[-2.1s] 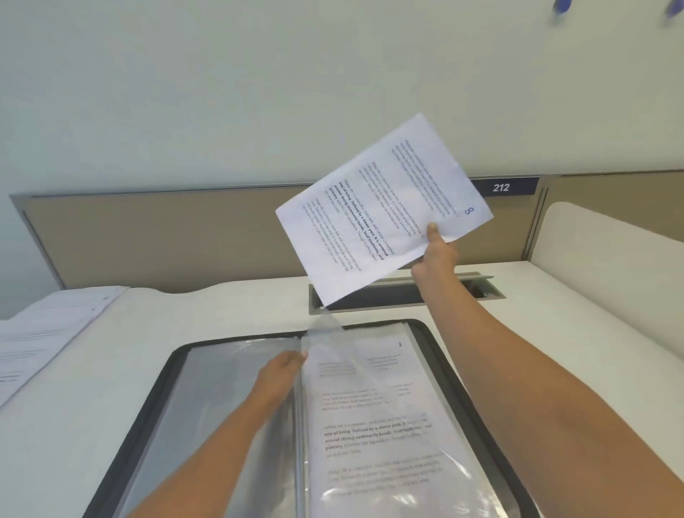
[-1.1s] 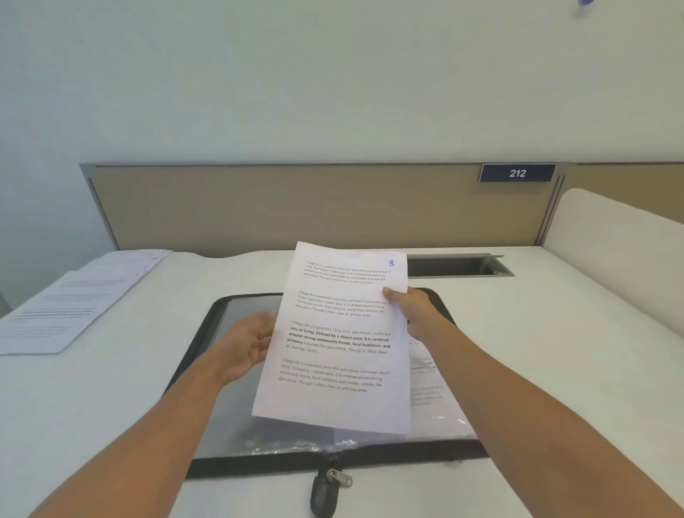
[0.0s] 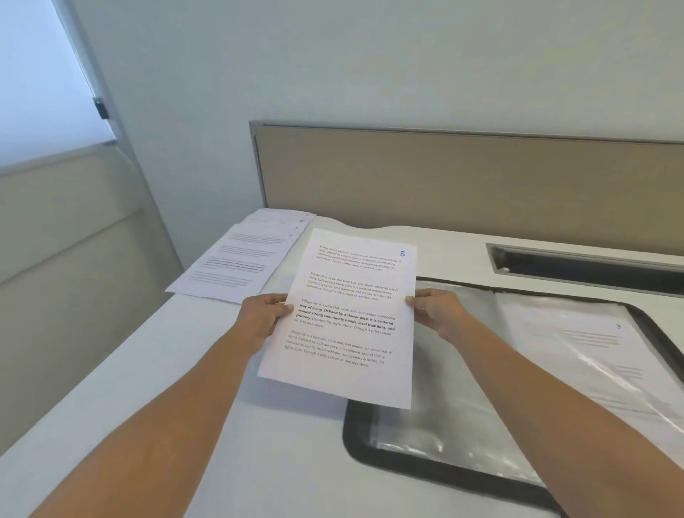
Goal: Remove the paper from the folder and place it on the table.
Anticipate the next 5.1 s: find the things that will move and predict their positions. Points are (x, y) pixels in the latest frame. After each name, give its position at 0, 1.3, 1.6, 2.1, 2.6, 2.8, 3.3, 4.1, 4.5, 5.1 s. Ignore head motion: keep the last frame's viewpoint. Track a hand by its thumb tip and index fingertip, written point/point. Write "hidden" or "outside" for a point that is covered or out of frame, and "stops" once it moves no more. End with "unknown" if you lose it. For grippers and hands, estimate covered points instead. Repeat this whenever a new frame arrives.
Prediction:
printed paper sheet numbered 8: (347, 314) (231, 280) (234, 279) (235, 276) (228, 267) stops
clear plastic sleeve: (604, 368) (604, 368) (604, 368) (604, 368) (604, 368) (604, 368) (604, 368) (583, 402) (509, 394) (431, 363)
left hand: (292, 311)/(292, 300) (184, 268)/(183, 263) (186, 270)/(186, 264) (188, 264)/(185, 262) (242, 284)/(239, 280) (274, 301)/(272, 296) (399, 338)/(398, 334) (557, 345)/(542, 375) (507, 354)/(516, 356) (390, 310)/(396, 308)
right hand: (406, 303)/(410, 298) (273, 269)/(273, 262) (274, 267)/(277, 261) (278, 270)/(278, 266) (303, 290)/(301, 287) (340, 295)/(337, 294) (530, 345)/(548, 321) (584, 353)/(577, 363) (559, 347)/(537, 363) (566, 376)/(563, 367)

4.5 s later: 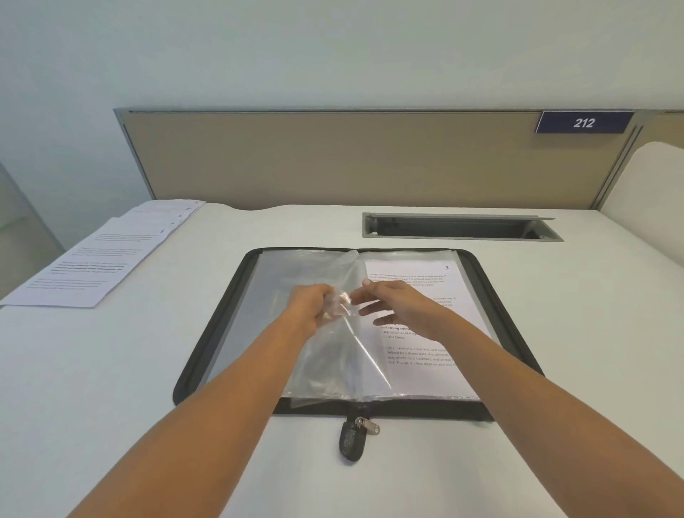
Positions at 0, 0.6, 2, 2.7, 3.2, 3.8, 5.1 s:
printed paper sheet numbered 3: (424, 331) (424, 331) (424, 331) (424, 331) (424, 331) (426, 334) (415, 310)
clear plastic sleeve: (337, 331) (287, 320) (299, 296) stops
left hand: (335, 297)/(339, 298) (243, 276)/(250, 274) (382, 288)/(374, 268) (379, 285)/(374, 270) (379, 285)/(375, 271) (378, 284)/(374, 268) (387, 289)/(377, 269)
right hand: (364, 282)/(352, 300) (397, 311)/(399, 305) (427, 276)/(442, 256) (425, 265)/(416, 252) (404, 250)/(404, 256) (411, 253)/(408, 259) (428, 238)/(436, 238)

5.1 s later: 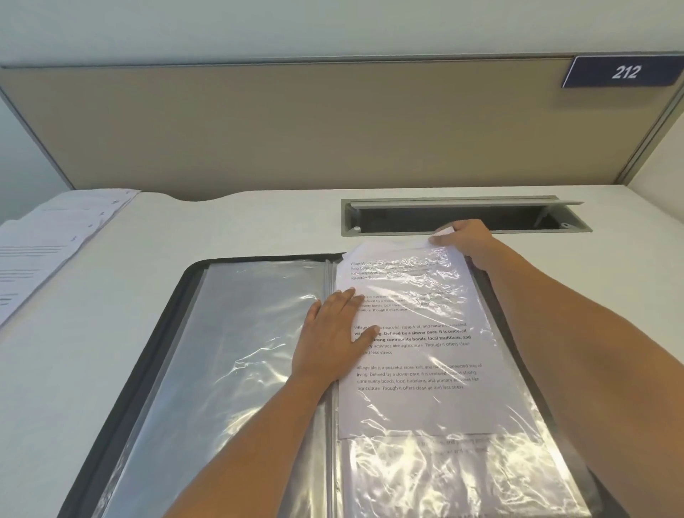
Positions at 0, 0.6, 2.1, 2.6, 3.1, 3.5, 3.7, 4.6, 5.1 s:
printed paper sheet numbered 3: (411, 329) (417, 310) (409, 272) (405, 228) (426, 116) (412, 116) (390, 126) (317, 355) (201, 380)
left hand: (376, 322)/(361, 288) (380, 322)/(364, 288) (379, 326)/(365, 288) (377, 329)/(364, 289) (377, 327)/(365, 286) (379, 322)/(364, 287) (380, 316)/(366, 279) (235, 345)/(244, 338) (129, 367)/(125, 358)
right hand: (427, 239)/(437, 236) (430, 213)/(435, 210) (426, 215)/(437, 213) (443, 183)/(443, 184) (478, 104)/(483, 103) (480, 133)/(479, 138) (459, 149)/(459, 151) (382, 274)/(382, 268) (313, 324)/(300, 315)

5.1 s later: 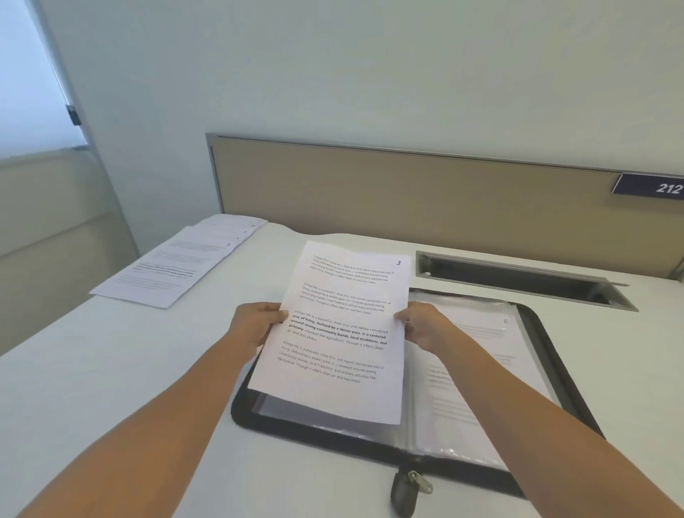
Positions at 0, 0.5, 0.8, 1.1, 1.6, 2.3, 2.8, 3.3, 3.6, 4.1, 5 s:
printed paper sheet numbered 3: (342, 326) (218, 303) (162, 292) (139, 284) (138, 284) (150, 280) stops
clear plastic sleeve: (473, 374) (473, 374) (473, 374) (473, 374) (473, 374) (473, 374) (473, 374) (473, 374) (473, 374) (473, 374) (424, 364)
left hand: (287, 318)/(287, 312) (173, 295)/(170, 291) (122, 283)/(122, 279) (102, 276)/(101, 275) (106, 276)/(105, 271) (114, 267)/(118, 263) (125, 265)/(128, 264) (159, 281)/(159, 283) (218, 300)/(221, 303) (335, 337)/(337, 339) (440, 308)/(417, 310)
right hand: (398, 321)/(392, 312) (280, 300)/(280, 291) (221, 291)/(222, 282) (196, 283)/(196, 275) (194, 280)/(197, 272) (205, 278)/(211, 271) (208, 276)/(212, 275) (220, 295)/(222, 295) (289, 303)/(287, 304) (458, 352)/(471, 337) (437, 312)/(437, 303)

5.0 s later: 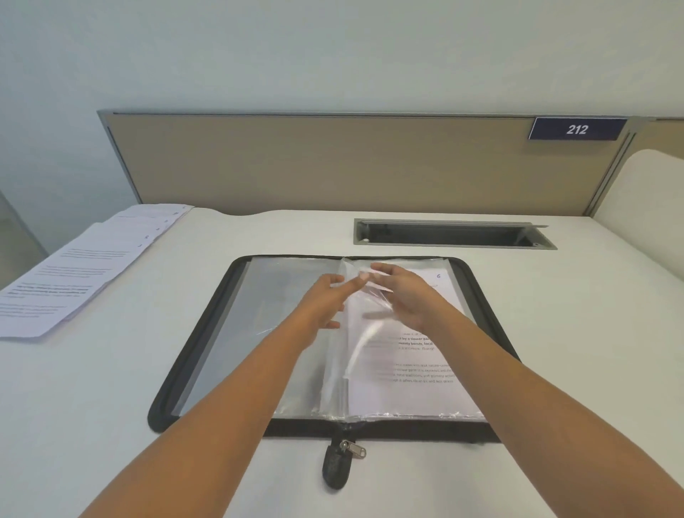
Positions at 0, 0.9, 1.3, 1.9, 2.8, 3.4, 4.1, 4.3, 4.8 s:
printed paper sheet numbered 6: (408, 342) (408, 342) (408, 342) (408, 342) (408, 342) (408, 342) (415, 345) (409, 322) (403, 297)
clear plastic sleeve: (358, 331) (282, 319) (282, 335) (284, 314) stops
left hand: (365, 272)/(347, 277) (259, 274)/(264, 271) (304, 318)/(294, 298) (284, 298)/(267, 284) (369, 286)/(362, 270) (369, 285)/(361, 270) (368, 283)/(359, 264) (375, 285)/(362, 263) (378, 291)/(369, 270)
right hand: (365, 276)/(366, 267) (353, 329)/(355, 312) (357, 327)/(357, 307) (359, 323)/(359, 311) (424, 273)/(424, 257) (394, 252)/(401, 267) (399, 277)/(401, 273) (402, 262)/(401, 260) (430, 220)/(423, 223)

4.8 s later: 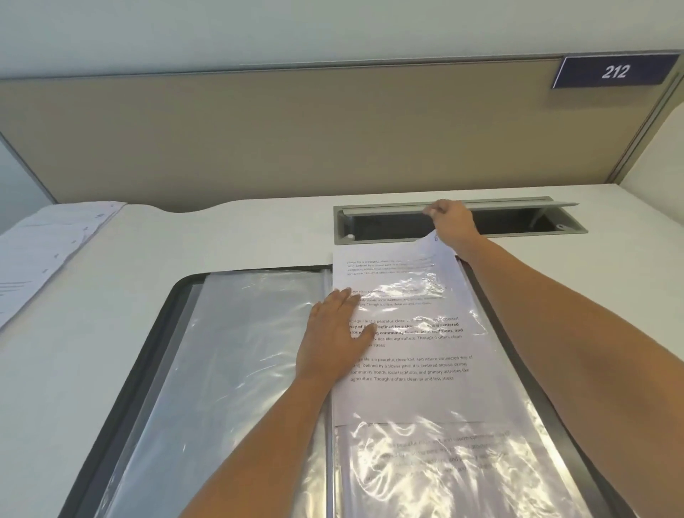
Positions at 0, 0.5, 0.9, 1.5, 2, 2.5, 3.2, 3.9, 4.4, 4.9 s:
printed paper sheet numbered 6: (406, 320) (408, 321) (403, 307) (399, 256) (413, 198) (420, 141) (306, 311) (273, 433) (171, 441) outside
left hand: (373, 322)/(358, 287) (375, 316)/(359, 284) (374, 317)/(359, 285) (374, 324)/(360, 284) (375, 323)/(359, 285) (358, 304)/(359, 303) (155, 257)/(206, 291) (201, 383)/(201, 376) (110, 384)/(111, 388) outside
right hand: (434, 209)/(425, 212) (435, 245)/(442, 241) (421, 249)/(424, 250) (433, 195)/(434, 196) (465, 153)/(466, 154) (478, 111)/(475, 111) (396, 216)/(382, 208) (366, 348)/(360, 337) (311, 340)/(305, 334) (113, 342)/(106, 335)

